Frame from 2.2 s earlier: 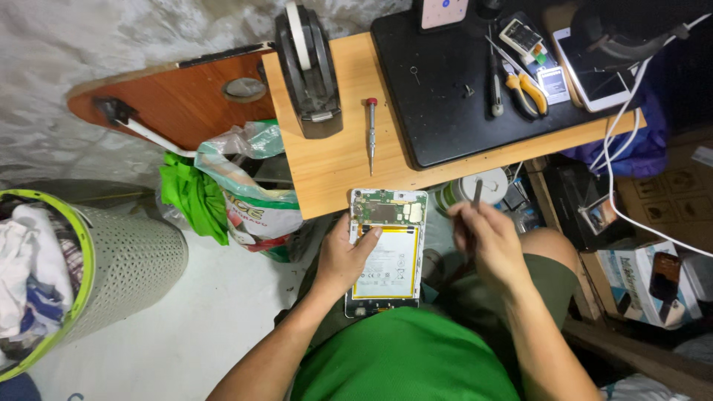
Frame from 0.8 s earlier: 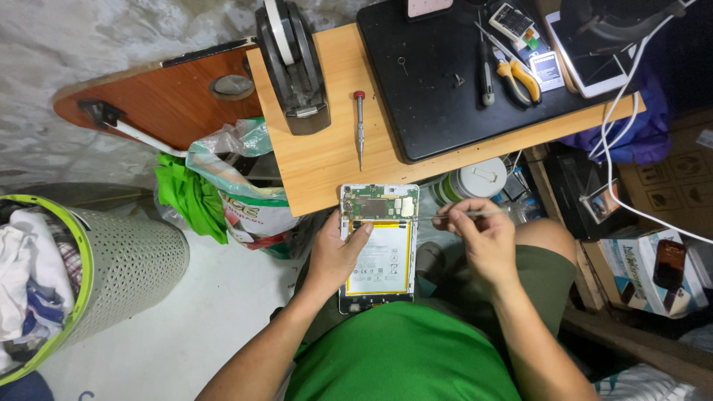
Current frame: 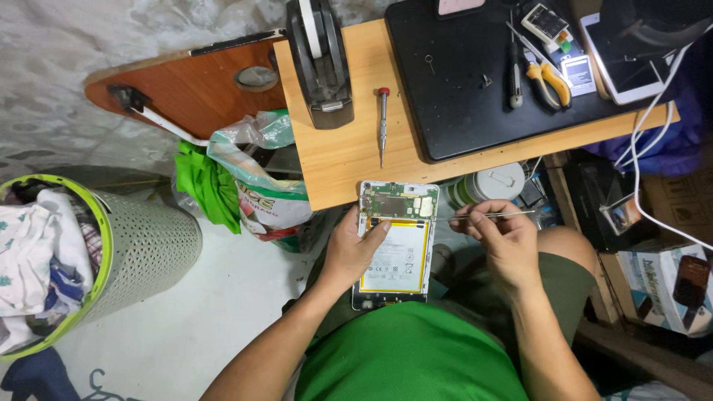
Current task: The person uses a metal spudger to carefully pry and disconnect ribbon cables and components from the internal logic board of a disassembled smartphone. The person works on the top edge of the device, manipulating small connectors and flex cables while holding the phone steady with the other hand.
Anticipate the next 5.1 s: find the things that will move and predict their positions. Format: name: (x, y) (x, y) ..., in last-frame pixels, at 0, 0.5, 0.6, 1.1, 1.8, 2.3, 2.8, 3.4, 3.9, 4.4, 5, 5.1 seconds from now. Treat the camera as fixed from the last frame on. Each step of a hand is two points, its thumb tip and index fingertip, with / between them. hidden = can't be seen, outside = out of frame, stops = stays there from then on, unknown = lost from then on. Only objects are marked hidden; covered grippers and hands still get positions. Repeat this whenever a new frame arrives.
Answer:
metal tweezers (prying tool): (482, 216) (476, 214) (477, 215) (463, 209) (466, 210) (447, 134) hidden hidden (398, 130) stops
silver precision screwdriver with red cap: (382, 125) (382, 125) (382, 125) (382, 125) (382, 125) (382, 125) (382, 125) (383, 121) (448, 215) (421, 230) (417, 232) hidden
left hand: (386, 224)/(383, 212) (388, 224)/(384, 213) (388, 223)/(384, 212) (387, 223)/(384, 211) (386, 222)/(383, 210) (388, 223)/(384, 212) (386, 222)/(383, 212) (387, 224)/(383, 214) (398, 220)/(393, 206) (403, 222)/(399, 207) stops
right hand: (477, 214)/(475, 212) (469, 210)/(468, 209) (467, 212)/(466, 210) (465, 203)/(464, 202) (463, 209)/(457, 209) (439, 160)/(449, 132) (404, 125)/(406, 126) (378, 110)/(390, 97) (440, 211)/(459, 192) (411, 229)/(425, 219) (407, 232)/(416, 224) (406, 235)/(407, 226)

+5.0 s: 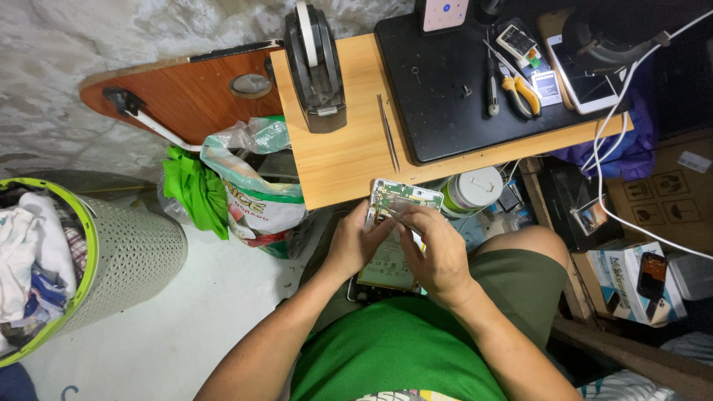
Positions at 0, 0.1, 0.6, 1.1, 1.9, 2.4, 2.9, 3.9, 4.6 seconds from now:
silver precision screwdriver with red cap: (408, 223) hidden hidden hidden hidden hidden (416, 216) (389, 207) (387, 206)
right hand: (398, 226)/(406, 216) (398, 228)/(398, 217) (390, 223)/(381, 207) (395, 216)/(390, 199) (392, 222)/(395, 201) (398, 222)/(396, 204) (411, 222)/(412, 208) (385, 210)/(382, 201) (384, 213)/(390, 200)

